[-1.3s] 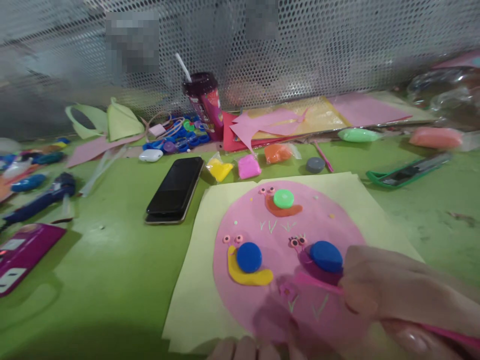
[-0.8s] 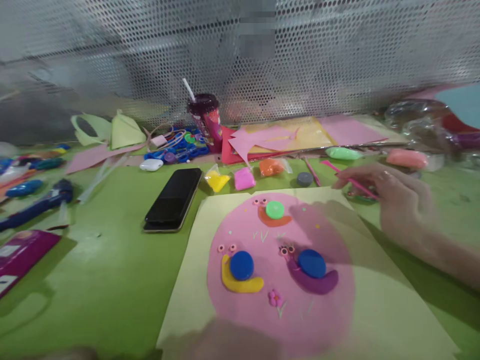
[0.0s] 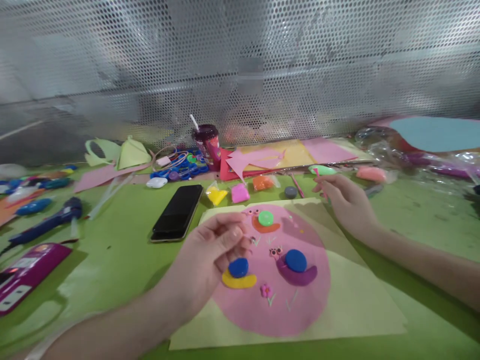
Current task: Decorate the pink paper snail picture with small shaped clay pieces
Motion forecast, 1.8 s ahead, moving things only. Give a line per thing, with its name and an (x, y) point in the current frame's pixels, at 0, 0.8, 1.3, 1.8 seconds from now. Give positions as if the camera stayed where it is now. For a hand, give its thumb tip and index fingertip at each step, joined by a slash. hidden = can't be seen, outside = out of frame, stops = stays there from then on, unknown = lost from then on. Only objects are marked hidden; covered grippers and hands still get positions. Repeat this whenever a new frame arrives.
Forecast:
pink clay sculpting tool: (319, 183) (319, 206) stops
left hand: (249, 229)/(241, 221) (279, 263)/(270, 262) (287, 264)/(282, 270) (291, 295)/(280, 297)
right hand: (322, 183)/(316, 184) (283, 270)/(277, 274) (288, 263)/(279, 268) (306, 280)/(292, 295)

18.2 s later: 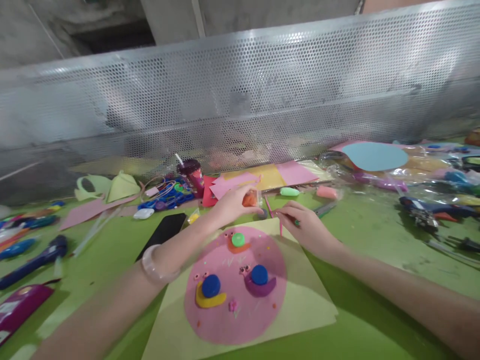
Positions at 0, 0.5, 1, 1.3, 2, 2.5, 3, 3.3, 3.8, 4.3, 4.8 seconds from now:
small gray clay pot: (262, 214) (264, 210) (258, 204) (263, 212) (263, 220) (264, 220) (265, 214) (260, 218) (259, 217) stops
dark clay piece: hidden hidden hidden hidden hidden (271, 222) (277, 210) (278, 209) (269, 215) (272, 221) (271, 230)
bag of orange clay: (251, 198) hidden hidden hidden (238, 203) stops
left hand: (261, 207)/(257, 196) (267, 213)/(268, 207) (255, 202)/(260, 203) (261, 207)/(263, 212) (271, 207)/(261, 226) (277, 208)/(261, 227) (273, 207)/(264, 219) (271, 215)/(267, 210) (275, 212)/(270, 214) (278, 212)/(277, 219) (269, 226)/(271, 227)
right hand: (275, 215)/(275, 217) (274, 219)/(273, 214) (276, 220)/(269, 214) (283, 218)/(270, 215) (283, 223)/(264, 217) (282, 221)/(268, 220) (285, 208)/(279, 210) (281, 207)/(282, 210) (289, 213)/(276, 211) (283, 222)/(275, 223) (275, 233)/(268, 225)

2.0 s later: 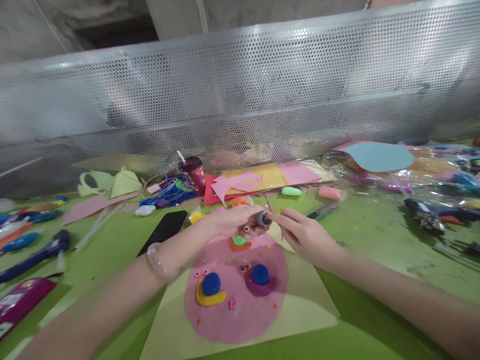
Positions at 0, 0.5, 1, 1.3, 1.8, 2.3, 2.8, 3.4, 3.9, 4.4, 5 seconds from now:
small orange clay piece: hidden hidden hidden hidden hidden hidden (268, 232) (268, 233) (267, 234) (270, 245) (266, 241)
dark clay piece: hidden (273, 221) (279, 209) (280, 208) (270, 214) (274, 221) (272, 229) (266, 235) (272, 230) (271, 236) (269, 232)
left hand: (273, 207)/(262, 225) (279, 207)/(262, 226) (274, 206)/(265, 219) (273, 215)/(268, 210) (277, 211)/(272, 214) (281, 212)/(279, 219) (271, 226)/(272, 226) (265, 233)/(270, 228) (262, 228)/(263, 239) (272, 237)/(276, 233) (269, 232)/(267, 237)
right hand: (285, 223)/(265, 216) (284, 220)/(269, 220) (287, 208)/(281, 209) (283, 207)/(284, 209) (291, 212)/(278, 210) (285, 221)/(277, 222) (277, 233)/(270, 224) (270, 239)/(270, 250) (280, 228)/(272, 234) (266, 230)/(268, 219) (266, 235)/(268, 240)

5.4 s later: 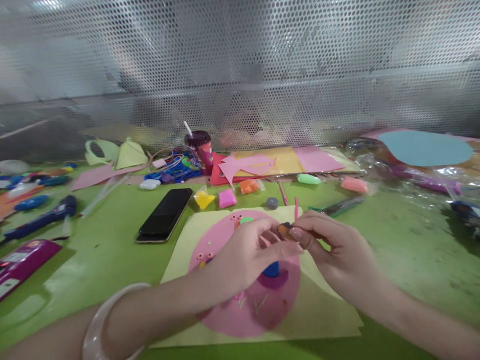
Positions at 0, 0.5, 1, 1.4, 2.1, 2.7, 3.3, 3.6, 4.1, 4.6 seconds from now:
dark clay piece: (288, 228) (289, 230) (292, 231) (284, 232) (289, 233) hidden hidden hidden (292, 236) (298, 233)
left hand: (296, 234)/(291, 243) (289, 234)/(292, 255) (296, 226)/(306, 245) (292, 220)/(299, 238) (295, 235)/(306, 246) (293, 218)/(308, 226) (299, 224)/(313, 244) (292, 215)/(309, 229) (295, 231)/(301, 252) (299, 227)/(317, 246)
right hand: (297, 227)/(294, 244) (292, 222)/(289, 229) (300, 223)/(295, 236) (290, 234)/(276, 226) (304, 224)/(289, 235) (292, 240)/(287, 203) (303, 230)/(292, 201) (297, 239)/(297, 197) (295, 234)/(288, 185) (302, 229)/(302, 183)

